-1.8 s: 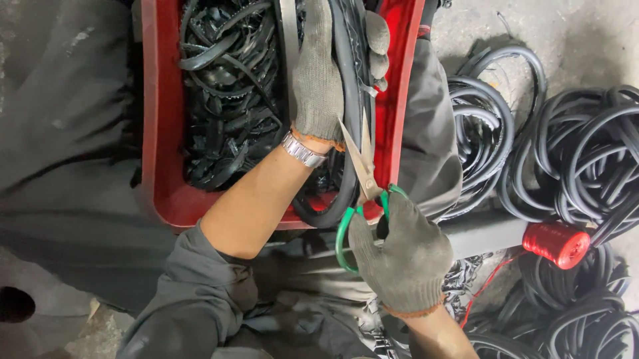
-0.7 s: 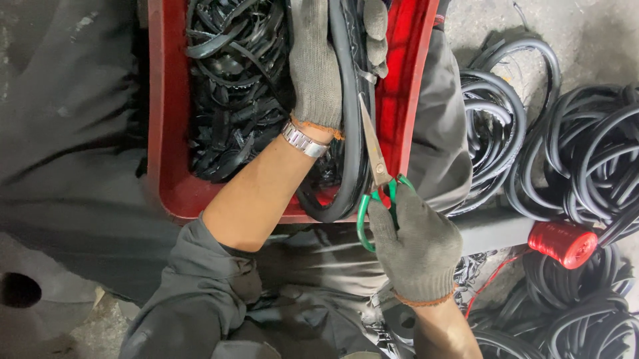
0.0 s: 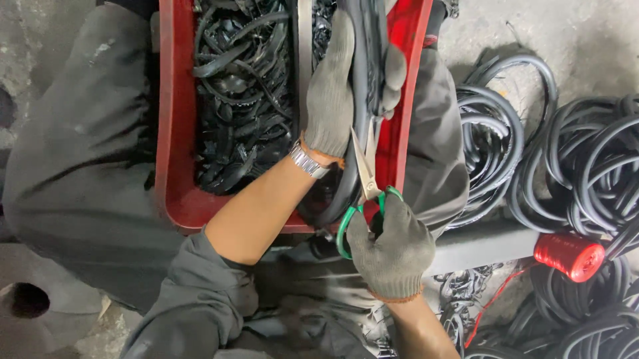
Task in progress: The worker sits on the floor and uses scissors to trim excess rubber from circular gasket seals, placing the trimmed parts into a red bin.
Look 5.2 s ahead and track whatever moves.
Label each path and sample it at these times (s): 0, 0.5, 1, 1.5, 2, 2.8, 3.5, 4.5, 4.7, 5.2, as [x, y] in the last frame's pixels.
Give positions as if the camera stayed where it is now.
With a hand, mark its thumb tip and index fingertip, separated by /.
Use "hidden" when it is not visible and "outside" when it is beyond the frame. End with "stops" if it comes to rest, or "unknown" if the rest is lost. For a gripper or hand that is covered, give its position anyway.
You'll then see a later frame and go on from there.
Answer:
green-handled scissors: [369, 186] [365, 178] [373, 184] [372, 168] [372, 157] [382, 172] [378, 159] [382, 149] [381, 159] [377, 138]
black rubber gasket ring: [363, 100] [350, 101] [352, 102] [350, 103] [349, 103] [354, 104] stops
left hand: [333, 13]/[389, 66] [325, 17]/[380, 73] [328, 23]/[376, 15] [323, 23]/[370, 22] [323, 31]/[373, 69] [329, 33]/[384, 16] [330, 34]/[380, 21] [337, 41]/[385, 25] stops
right hand: [356, 209]/[376, 196] [355, 202]/[379, 187] [363, 203]/[375, 199] [362, 197]/[387, 181] [363, 184]/[387, 171] [375, 196]/[389, 190] [369, 186]/[386, 178] [374, 173]/[393, 174] [371, 182]/[391, 182] [370, 167]/[382, 161]

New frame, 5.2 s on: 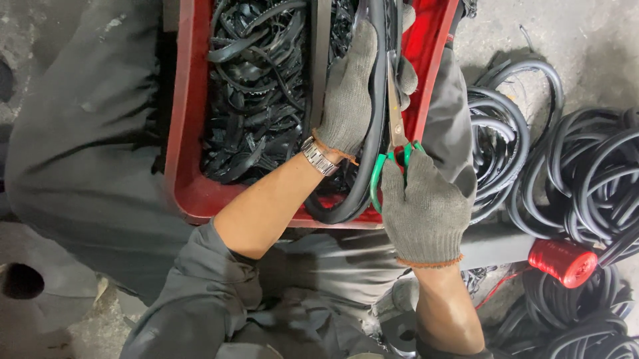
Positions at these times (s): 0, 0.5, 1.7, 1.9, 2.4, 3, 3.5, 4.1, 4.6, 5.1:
green-handled scissors: [397, 136] [401, 142] [446, 152] [425, 154] [387, 157] [389, 149] [401, 138] [399, 128] [350, 180] [393, 153]
black rubber gasket ring: [379, 100] [380, 99] [436, 57] [447, 46] [396, 73] [388, 74] [390, 75] [383, 62] [325, 66] [332, 75]
left hand: [363, 30]/[409, 20] [365, 30]/[411, 21] outside outside [378, 17]/[430, 16] [379, 22]/[426, 21] [379, 25]/[430, 27] [364, 16]/[422, 21] [300, 3]/outside [318, 33]/[326, 17]
right hand: [388, 165]/[400, 159] [388, 167]/[409, 171] [425, 175]/[440, 172] [408, 174]/[423, 177] [373, 178]/[396, 168] [377, 170]/[400, 157] [391, 161]/[403, 153] [389, 159]/[408, 142] [349, 205]/[358, 185] [375, 178]/[365, 167]

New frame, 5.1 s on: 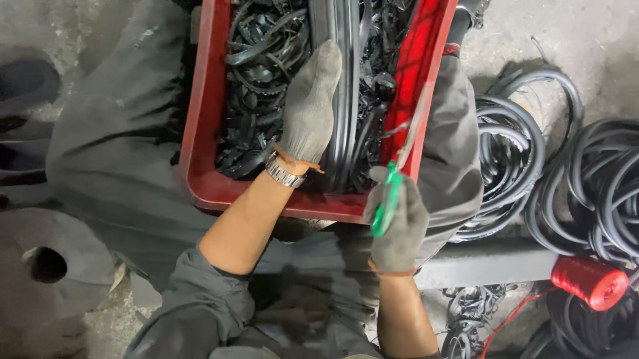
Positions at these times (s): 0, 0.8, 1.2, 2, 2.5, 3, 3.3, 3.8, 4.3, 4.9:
green-handled scissors: [401, 163] [355, 180] [368, 153] [389, 92] [412, 150] [407, 166] [384, 163] [408, 179] [363, 176] [366, 159]
black rubber gasket ring: [344, 92] [343, 90] [354, 87] [364, 87] [387, 94] [457, 85] [377, 87] [363, 88] stops
left hand: [330, 55]/[340, 43] [327, 30]/[335, 55] [341, 48]/[360, 74] [350, 95]/[369, 87] [377, 22]/[384, 1] [488, 26]/outside [379, 42]/outside [362, 27]/outside [360, 27]/outside [359, 31]/[359, 4]
right hand: [384, 185]/[375, 176] [350, 202]/[360, 189] [364, 180]/[370, 174] [389, 122]/[392, 116] [379, 175]/[389, 157] [381, 183]/[391, 165] [373, 186]/[371, 179] [397, 198]/[391, 188] [357, 197]/[368, 182] [358, 181]/[369, 170]

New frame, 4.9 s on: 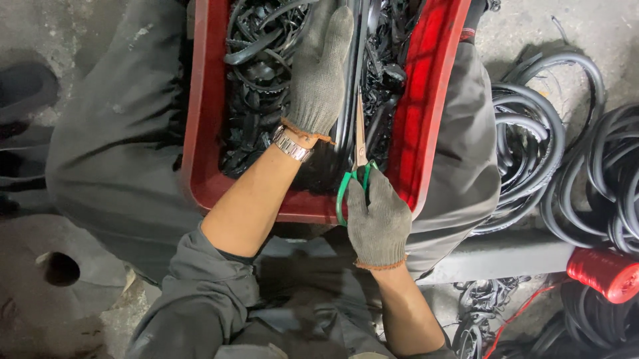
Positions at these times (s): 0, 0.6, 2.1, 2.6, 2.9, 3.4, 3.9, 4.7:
green-handled scissors: [360, 157] [372, 104] [397, 156] [362, 158] [351, 154] [348, 144] [366, 120] [400, 69]
black rubber gasket ring: [352, 80] [358, 73] [438, 59] [352, 62] [338, 64] [339, 62] [356, 58] [388, 46]
left hand: [346, 21]/outside [350, 34]/outside [455, 5]/outside [345, 9]/outside outside outside [352, 14]/outside [381, 62]/[369, 17]
right hand: [353, 180]/[364, 167] [366, 129]/[373, 129] [360, 177]/[378, 161] [350, 176]/[362, 165] [345, 175]/[356, 163] [339, 168]/[350, 157] [358, 144]/[368, 138] [396, 87]/[389, 94]

